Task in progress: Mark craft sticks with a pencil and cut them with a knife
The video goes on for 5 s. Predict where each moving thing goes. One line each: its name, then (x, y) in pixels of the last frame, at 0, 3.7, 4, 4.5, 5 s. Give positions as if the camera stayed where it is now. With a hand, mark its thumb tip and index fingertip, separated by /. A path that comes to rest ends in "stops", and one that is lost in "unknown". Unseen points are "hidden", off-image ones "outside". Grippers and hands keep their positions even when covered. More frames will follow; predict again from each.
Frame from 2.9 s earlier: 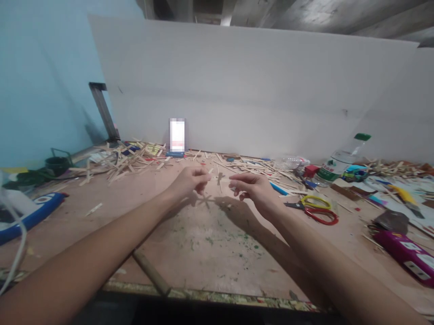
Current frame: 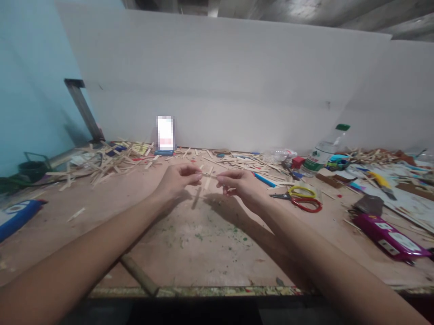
left hand: (202, 172)/(201, 173) (201, 177)/(199, 176) (199, 181)/(196, 183) (198, 180)/(196, 181) (199, 183)/(197, 185)
right hand: (214, 177)/(213, 179) (211, 177)/(210, 178) (209, 181)/(208, 184) (207, 185)/(206, 187) (209, 182)/(207, 186)

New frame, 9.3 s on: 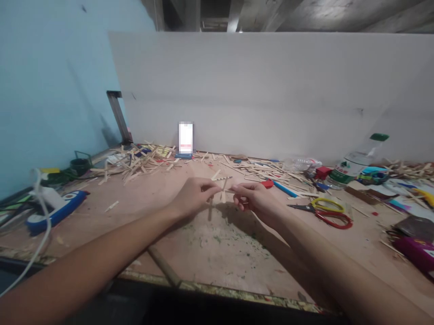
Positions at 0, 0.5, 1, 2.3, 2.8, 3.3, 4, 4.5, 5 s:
craft stick propeller on a thin wooden axle: (224, 191) (226, 196) (223, 196) (221, 195) (223, 195) (220, 192) (219, 182) stops
left hand: (222, 189)/(217, 191) (225, 194)/(221, 194) (225, 200)/(220, 199) (222, 199)/(217, 198) (222, 200)/(217, 198) (221, 195)/(215, 194) (214, 178)/(213, 181) (213, 176)/(212, 178) (211, 174)/(211, 175)
right hand: (227, 187)/(225, 192) (226, 189)/(225, 192) (225, 189)/(225, 193) (226, 188)/(226, 191) (225, 190)/(226, 192) (227, 189)/(227, 191) (226, 186)/(226, 186) stops

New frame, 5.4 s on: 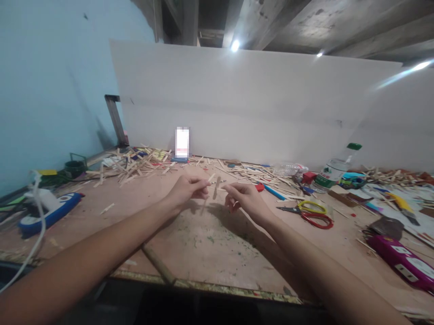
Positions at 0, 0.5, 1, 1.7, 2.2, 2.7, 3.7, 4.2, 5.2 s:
craft stick propeller on a thin wooden axle: (216, 186) (219, 190) (219, 191) (220, 193) (214, 190) (215, 191) (216, 195) stops
right hand: (219, 189)/(219, 191) (219, 191)/(219, 193) (219, 192)/(219, 194) (223, 187)/(222, 187) (219, 192)/(219, 187) (218, 193)/(217, 191) (216, 199)/(217, 195) (218, 196)/(220, 196) (217, 195)/(218, 195)

